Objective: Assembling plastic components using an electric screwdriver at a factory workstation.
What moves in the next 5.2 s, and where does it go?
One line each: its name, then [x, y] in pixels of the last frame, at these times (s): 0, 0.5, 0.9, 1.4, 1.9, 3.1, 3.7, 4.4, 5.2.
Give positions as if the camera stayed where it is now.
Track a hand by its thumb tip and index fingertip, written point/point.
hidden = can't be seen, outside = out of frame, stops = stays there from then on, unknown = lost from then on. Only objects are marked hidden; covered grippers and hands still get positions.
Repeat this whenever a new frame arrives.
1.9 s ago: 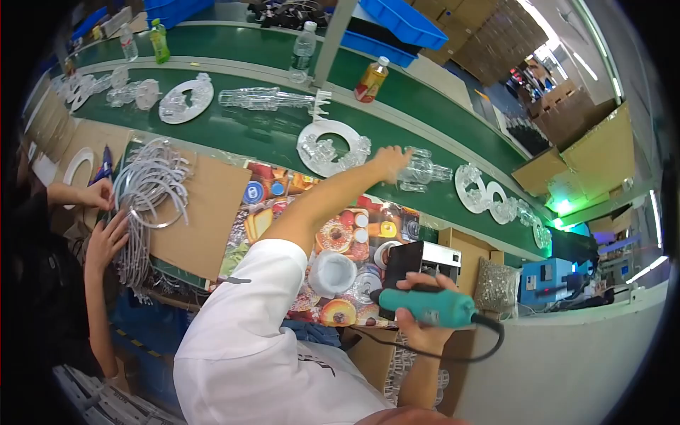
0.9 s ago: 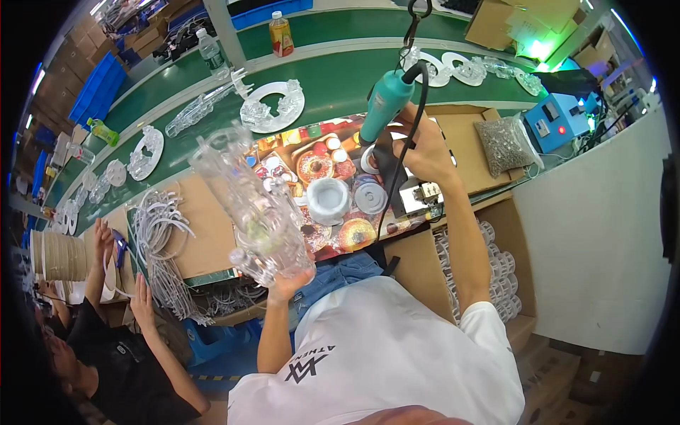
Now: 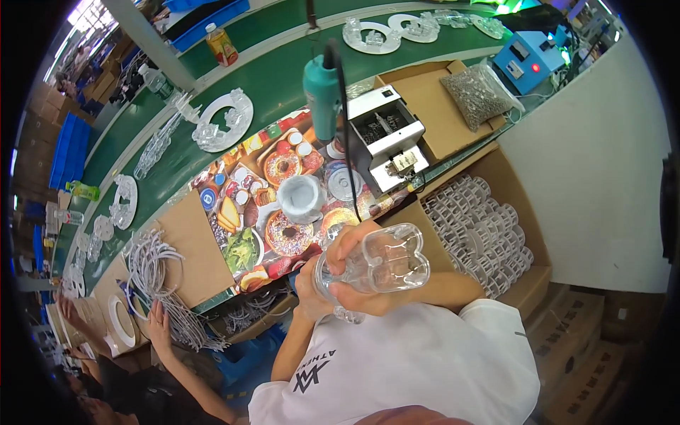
teal electric screwdriver: [322, 96] [322, 96] [322, 96] [322, 96] [322, 96] [322, 96] [322, 96] [322, 96] [382, 119]
clear plastic nutcracker figurine: [367, 268] [289, 246] [306, 266] [305, 277] [336, 280] [379, 249] [373, 249] [323, 225] [265, 194]
white round base with pegs: hidden hidden hidden [472, 243] [489, 233] [469, 229] [462, 225] [376, 259] [198, 226]
left hand: [351, 289]/[323, 258] [293, 303]/[281, 268] [297, 291]/[263, 256] [295, 290]/[277, 257] [340, 290]/[329, 260] [431, 239]/[432, 228] [429, 237]/[428, 225] [349, 239]/[375, 216] [186, 220]/[196, 192]
right hand: [336, 295]/[339, 257] [295, 274]/[303, 225] [303, 312]/[293, 259] [469, 261]/[466, 253] [493, 249]/[493, 244] [493, 242]/[484, 244] [484, 236]/[480, 244] [464, 311]/[485, 293] [346, 135]/[353, 95]

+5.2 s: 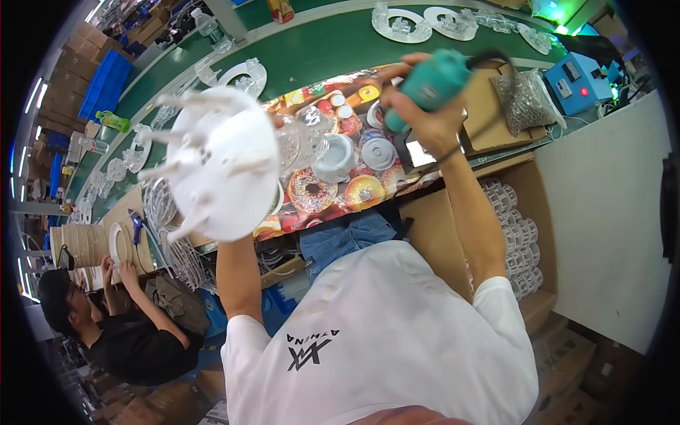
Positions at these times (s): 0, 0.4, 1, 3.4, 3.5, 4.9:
teal electric screwdriver: [428, 87] [509, 142] [497, 153] [535, 152] [530, 155] outside
clear plastic nutcracker figurine: [295, 143] [339, 145] [346, 141] hidden hidden hidden
white round base with pegs: [221, 163] [282, 138] [288, 138] [317, 115] [317, 116] [353, 121]
left hand: [210, 154]/[227, 129] [280, 118]/[285, 112] [243, 131]/[273, 103] [273, 103]/[298, 72] [272, 104]/[300, 73] [306, 92]/[351, 64]
right hand: [390, 96]/[403, 59] [474, 135]/[507, 107] [464, 149]/[494, 122] [505, 130]/[543, 103] [499, 134]/[537, 110] unknown

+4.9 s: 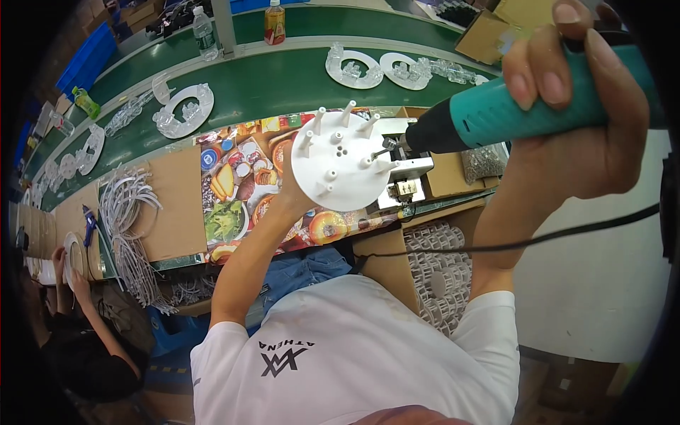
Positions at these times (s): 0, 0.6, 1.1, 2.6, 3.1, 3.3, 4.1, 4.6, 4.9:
teal electric screwdriver: [531, 103] [535, 106] [495, 86] [506, 216] [469, 198] [463, 193] [486, 66] [388, 11] [375, 40]
white round base with pegs: [341, 160] [339, 160] [335, 168] [310, 137] [275, 143] [278, 145] [331, 146] [325, 144] [321, 147]
left hand: [304, 126]/[348, 107] [305, 134]/[347, 112] [333, 161]/[332, 142] [318, 150]/[319, 102] [268, 158]/[261, 126] [256, 154]/[251, 129] [324, 156]/[320, 102] [336, 153]/[339, 113] [284, 147]/[308, 118]
right hand: [615, 87]/[574, 29] [588, 82]/[550, 27] [493, 44]/outside [498, 205]/[532, 176] [445, 186]/[474, 170] [439, 182]/[467, 168] unknown

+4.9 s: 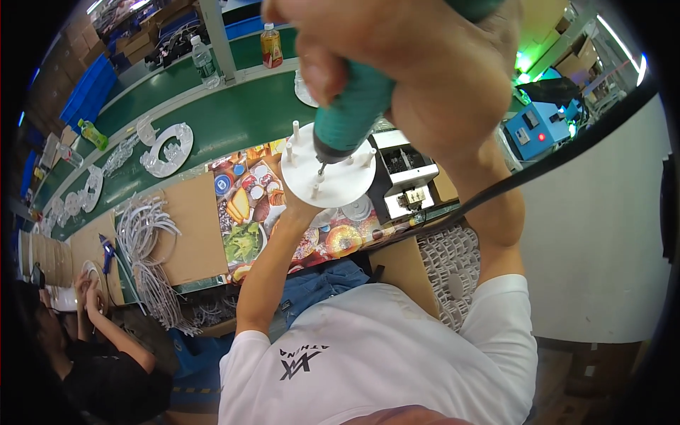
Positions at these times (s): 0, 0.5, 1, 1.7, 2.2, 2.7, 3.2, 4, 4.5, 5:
teal electric screwdriver: [359, 96] [349, 101] [562, 154] [424, 188] [384, 164] [363, 126] stops
clear plastic nutcracker figurine: hidden hidden hidden [211, 110] [225, 113] [225, 107] [207, 118] stops
white round base with pegs: [328, 166] [323, 173] [315, 152] [262, 117] [270, 115] [267, 109] [247, 119] stops
clear plastic nutcracker figurine: [416, 71] [416, 71] [416, 71] [416, 71] [416, 71] [416, 71] [402, 70] [437, 65] [548, 142] [360, 245]
left hand: [293, 169]/[313, 139] [277, 153]/[316, 133] [327, 168]/[319, 126] [254, 113]/[255, 100] [255, 117]/[261, 102] [227, 144]/[233, 118] [221, 246]/[215, 234] [230, 260]/[226, 251] [375, 304]/[394, 270] [346, 272]/[331, 220]
right hand: outside outside [597, 138]/[579, 60] [396, 211]/[420, 163] [356, 197]/[370, 145] [393, 134]/[369, 97] [409, 74]/[392, 55] [434, 57]/[446, 45] [548, 140]/[549, 132] [399, 277]/[406, 255]

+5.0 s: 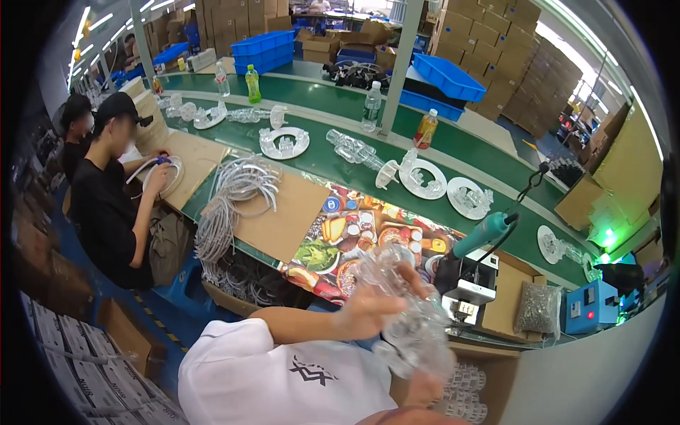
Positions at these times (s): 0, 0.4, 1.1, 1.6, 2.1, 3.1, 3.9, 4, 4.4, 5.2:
clear plastic nutcracker figurine: [409, 313] [379, 296] [333, 296] [336, 286] [364, 301] [382, 315] [426, 346] [434, 353] [443, 358] [414, 334]
white round base with pegs: hidden hidden hidden hidden hidden [448, 412] [500, 382] [500, 380] [490, 381] [480, 382]
left hand: [403, 309]/[415, 273] [394, 296]/[394, 264] [339, 275]/[344, 250] [283, 273]/[299, 245] [308, 284]/[329, 260] [355, 301]/[360, 280] [434, 362]/[438, 349] [444, 367]/[449, 355] [455, 370]/[459, 360] [454, 366]/[460, 360]
right hand: [413, 361]/[430, 349] [360, 337]/[376, 314] [356, 328]/[377, 306] [498, 321]/[506, 317] [439, 386]/[440, 382] [448, 417]/[451, 418] [505, 403]/[513, 396] [509, 400]/[516, 392] [518, 378]/[517, 372] [503, 365]/[499, 365]

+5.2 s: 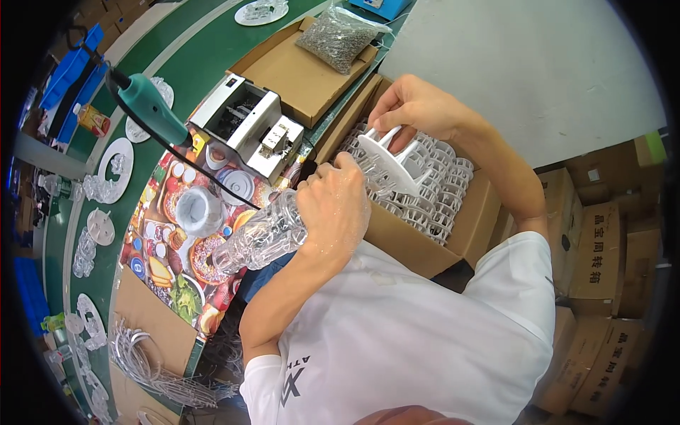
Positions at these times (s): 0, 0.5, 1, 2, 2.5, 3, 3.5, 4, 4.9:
teal electric screwdriver: [152, 109] [152, 109] [152, 109] [160, 148] [323, 96] [309, 99] [324, 84] hidden hidden
clear plastic nutcracker figurine: [282, 225] [279, 227] [272, 225] [128, 271] [169, 209] [197, 203] [201, 218] hidden hidden
white round base with pegs: [388, 164] [374, 164] [351, 161] [87, 334] [126, 201] [148, 216] [152, 207] [166, 184] [156, 190]
left hand: [346, 185]/[341, 178] [339, 178]/[335, 172] [331, 174]/[315, 172] [96, 287]/[79, 267] [136, 189]/[131, 177] [126, 238]/[135, 203] [126, 236]/[129, 198] [172, 203]/[148, 169] [152, 195]/[147, 152]
right hand: [380, 125]/[376, 128] [363, 121]/[362, 129] [330, 103]/[338, 109] [157, 172]/[136, 141] [285, 113]/[294, 65] [281, 115]/[290, 73] [305, 90]/[312, 25] unknown

